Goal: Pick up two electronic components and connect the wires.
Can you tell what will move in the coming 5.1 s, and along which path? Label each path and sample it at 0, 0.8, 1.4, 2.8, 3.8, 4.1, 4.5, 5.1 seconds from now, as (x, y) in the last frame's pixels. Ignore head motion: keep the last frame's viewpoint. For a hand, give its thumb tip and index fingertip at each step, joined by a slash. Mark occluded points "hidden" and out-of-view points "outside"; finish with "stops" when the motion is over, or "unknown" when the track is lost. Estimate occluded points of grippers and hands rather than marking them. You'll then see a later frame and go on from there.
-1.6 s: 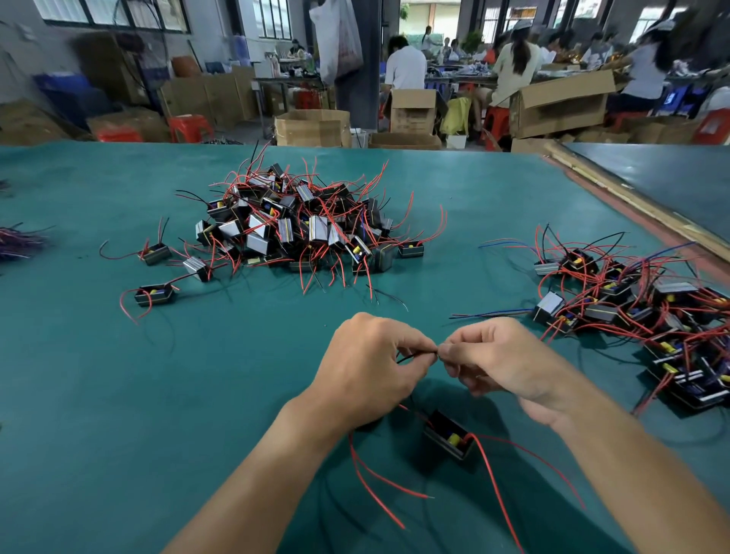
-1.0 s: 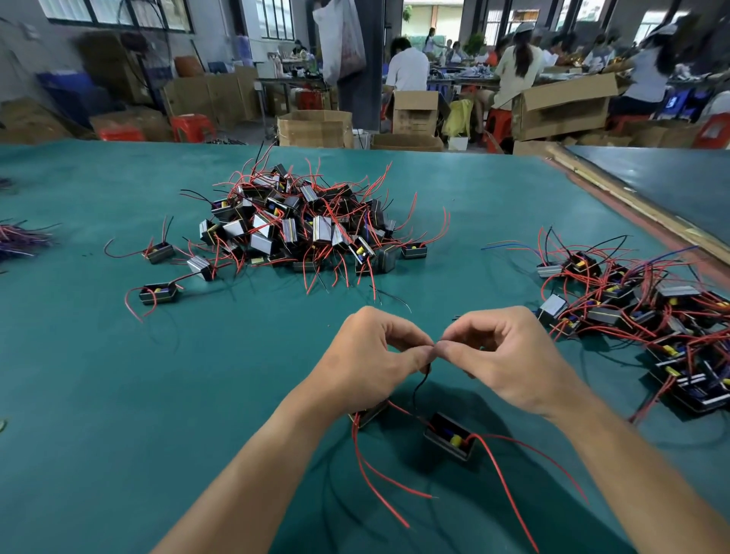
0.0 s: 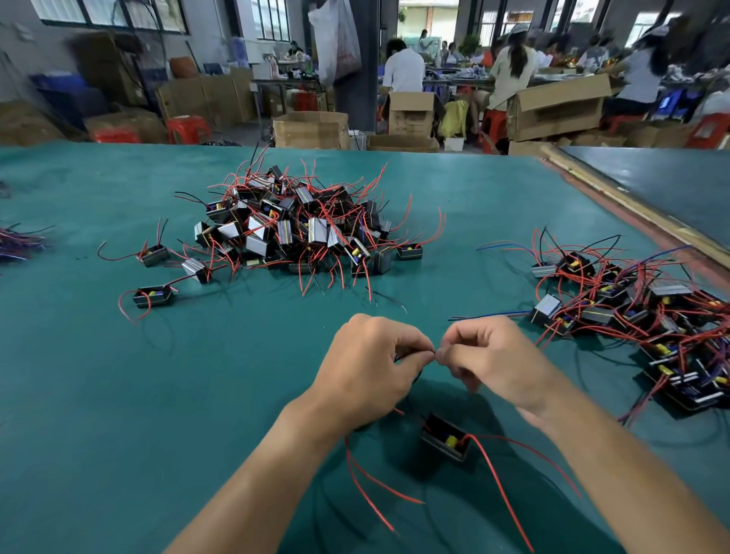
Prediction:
black electronic module with red and black wires: hidden hidden (363, 412) (365, 396) (365, 412) (362, 401) (363, 409) (367, 409)
black electronic module with red and black wires: (446, 437) (444, 437) (444, 439) (445, 426) (424, 390) (424, 401) (431, 414) (435, 415)
left hand: (429, 353)/(434, 354) (432, 355)/(437, 358) (422, 348)/(430, 357) (378, 349)/(400, 335) (407, 331)/(400, 346) (385, 327)/(391, 329) (405, 343)/(398, 339) (395, 331)/(410, 316)
right hand: (435, 354)/(446, 367) (434, 344)/(442, 366) (428, 350)/(428, 352) (423, 403)/(420, 405) (412, 360)/(408, 343) (406, 378)/(403, 374) (407, 379)/(409, 391) (408, 379)/(409, 390)

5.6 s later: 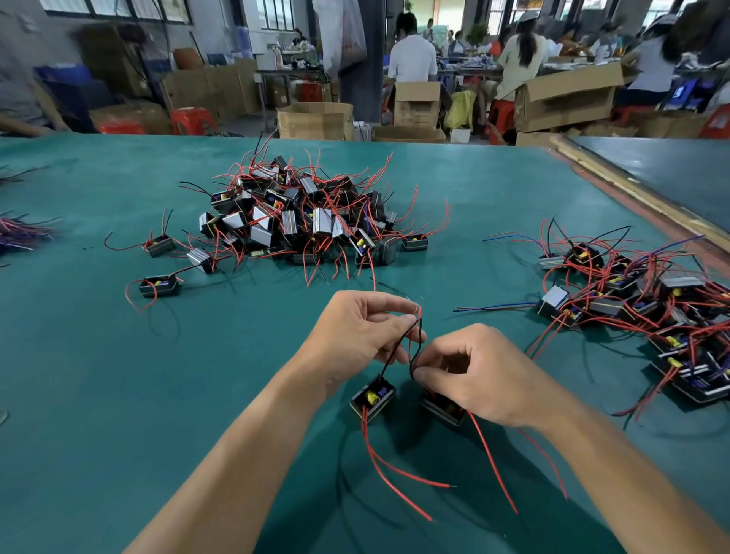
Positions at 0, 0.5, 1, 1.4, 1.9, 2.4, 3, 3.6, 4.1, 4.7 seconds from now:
left hand: (411, 318)/(420, 315) (413, 326)/(426, 324) (422, 340)/(436, 343) (419, 338)/(431, 343) (420, 339)/(426, 353) (427, 342)/(430, 355) (424, 343)/(430, 355) (432, 351)/(430, 367) (440, 350)/(438, 363) (423, 333)/(424, 350)
right hand: (412, 371)/(414, 381) (442, 324)/(440, 324) (434, 325)/(441, 335) (436, 337)/(444, 342) (434, 335)/(442, 339) (435, 331)/(440, 334) (431, 344)/(422, 349) (435, 354)/(449, 368) (444, 352)/(457, 362) (432, 339)/(433, 339)

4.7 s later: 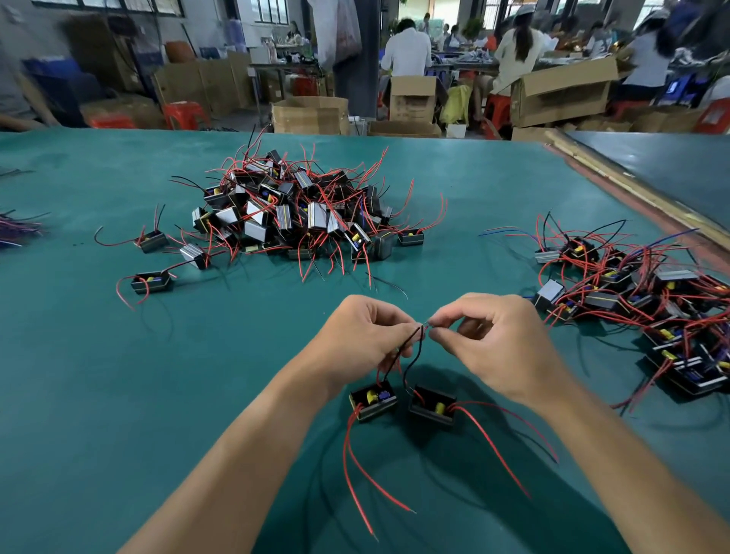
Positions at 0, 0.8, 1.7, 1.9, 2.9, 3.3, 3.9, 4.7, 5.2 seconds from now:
black electronic module with red and black wires: (373, 401) (372, 401) (377, 388) (374, 389) (373, 390) (372, 390) (370, 387) (370, 385) (365, 370)
black electronic module with red and black wires: (432, 406) (429, 403) (426, 402) (424, 402) (423, 403) (424, 403) (421, 401) (424, 399) (421, 382)
left hand: (419, 326)/(419, 344) (420, 331)/(422, 346) (423, 326)/(424, 342) (421, 326)/(424, 342) (427, 331)/(427, 344) (421, 329)/(424, 344) (421, 331)/(425, 344) (419, 325)/(423, 338) (397, 296)/(409, 294)
right hand: (428, 332)/(429, 332) (430, 337)/(421, 328) (434, 323)/(438, 324) (434, 331)/(440, 332) (431, 342)/(445, 349) (434, 342)/(453, 351) (438, 332)/(451, 345) (443, 319)/(448, 337) (417, 384)/(421, 366)

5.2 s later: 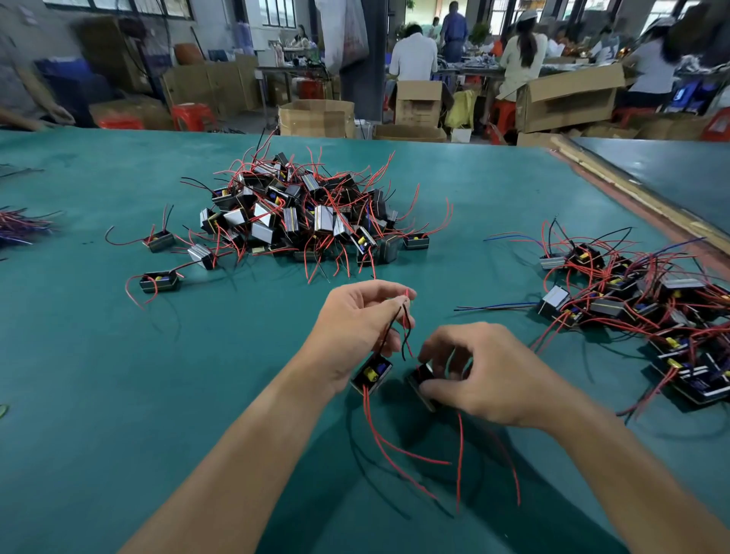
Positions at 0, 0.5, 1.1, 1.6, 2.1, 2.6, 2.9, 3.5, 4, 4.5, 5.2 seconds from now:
black electronic module with red and black wires: (371, 374) (370, 368) (429, 350) hidden hidden hidden hidden hidden hidden hidden hidden
black electronic module with red and black wires: (425, 386) (420, 374) (447, 361) hidden hidden hidden hidden hidden hidden hidden hidden
black and silver wired module: (386, 252) (386, 252) (386, 252) (386, 252) (386, 252) (394, 277) (400, 295) (415, 337) (447, 373) (404, 356) (428, 377)
black and silver wired module: (364, 240) (364, 240) (364, 240) (364, 240) (364, 240) (364, 227) (362, 232) (426, 325) (442, 346) (425, 334) (430, 336)
left hand: (403, 300)/(416, 299) (384, 283)/(390, 285) (403, 285)/(409, 276) (350, 271)/(353, 265) (380, 272)/(372, 246) (394, 254)/(376, 224) (384, 254)/(372, 244) (431, 342)/(430, 330) (419, 330)/(435, 336) (372, 306)/(395, 258) (391, 331)/(436, 287)
right hand: (422, 388)/(426, 370) (407, 363)/(419, 343) (419, 383)/(418, 348) (476, 322)/(500, 269) (442, 333)/(439, 319) (429, 343)/(421, 340) (434, 347)/(424, 350) (433, 313)/(433, 296) (459, 320)/(443, 322) (454, 308)/(453, 287) (448, 361)/(426, 322)

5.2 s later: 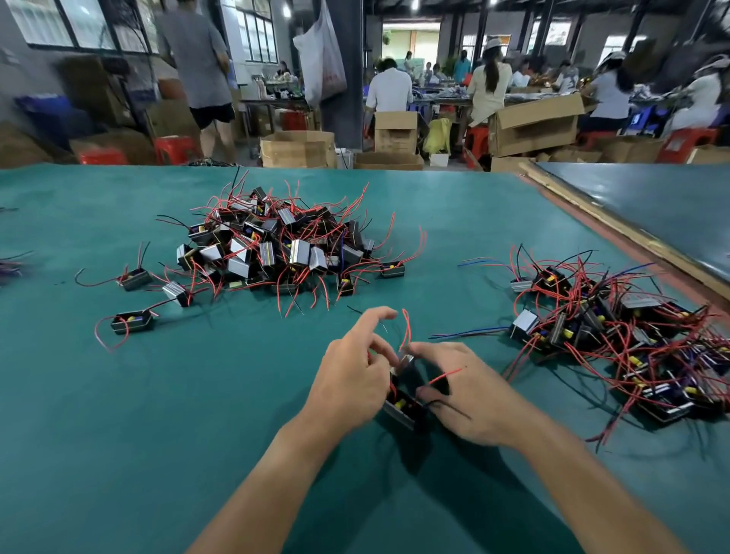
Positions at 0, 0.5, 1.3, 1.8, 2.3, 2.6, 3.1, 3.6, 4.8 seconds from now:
black and silver wired module: (404, 409) (402, 395) (397, 405) (371, 355) (371, 356) (372, 360) (351, 359) hidden (350, 357)
black and silver wired module: (405, 367) (404, 370) (432, 325) (421, 368) (424, 372) (435, 358) (428, 364) (427, 368) (427, 382)
left hand: (366, 363)/(407, 319) (414, 371)/(418, 332) (400, 374)/(392, 317) (356, 342)/(352, 290) (361, 348)/(354, 308) (347, 336)/(341, 283) (310, 338)/(317, 276) (325, 339)/(308, 255) (343, 298)/(348, 279)
right hand: (424, 391)/(401, 352) (417, 386)/(403, 356) (437, 341)/(441, 329) (434, 363)/(428, 357) (429, 374)/(422, 365) (432, 370)/(440, 362) (485, 325)/(477, 315) (447, 392)/(445, 375) (419, 373)/(411, 361)

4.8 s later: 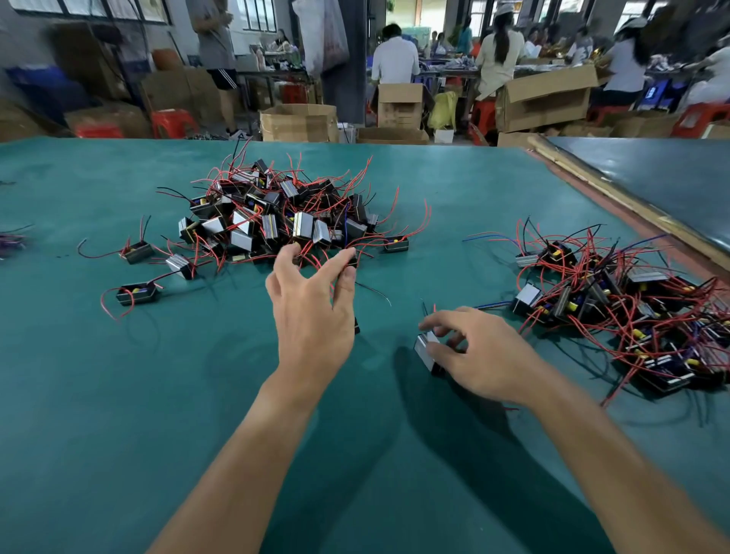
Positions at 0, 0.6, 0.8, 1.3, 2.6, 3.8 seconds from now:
black and silver wired module: (355, 327) hidden hidden hidden (381, 368) (377, 383)
black and silver wired module: (430, 352) (447, 338) (446, 355) (449, 368) (446, 360) (443, 363)
left hand: (348, 268)/(353, 250) (381, 288)/(391, 292) (383, 331)/(394, 316) (352, 318)/(378, 309) (381, 328)/(384, 322) (388, 315)/(408, 292)
right hand: (422, 343)/(415, 332) (437, 350)/(427, 333) (436, 364)/(425, 339) (430, 339)/(425, 338) (436, 321)/(432, 326) (431, 325)/(429, 330)

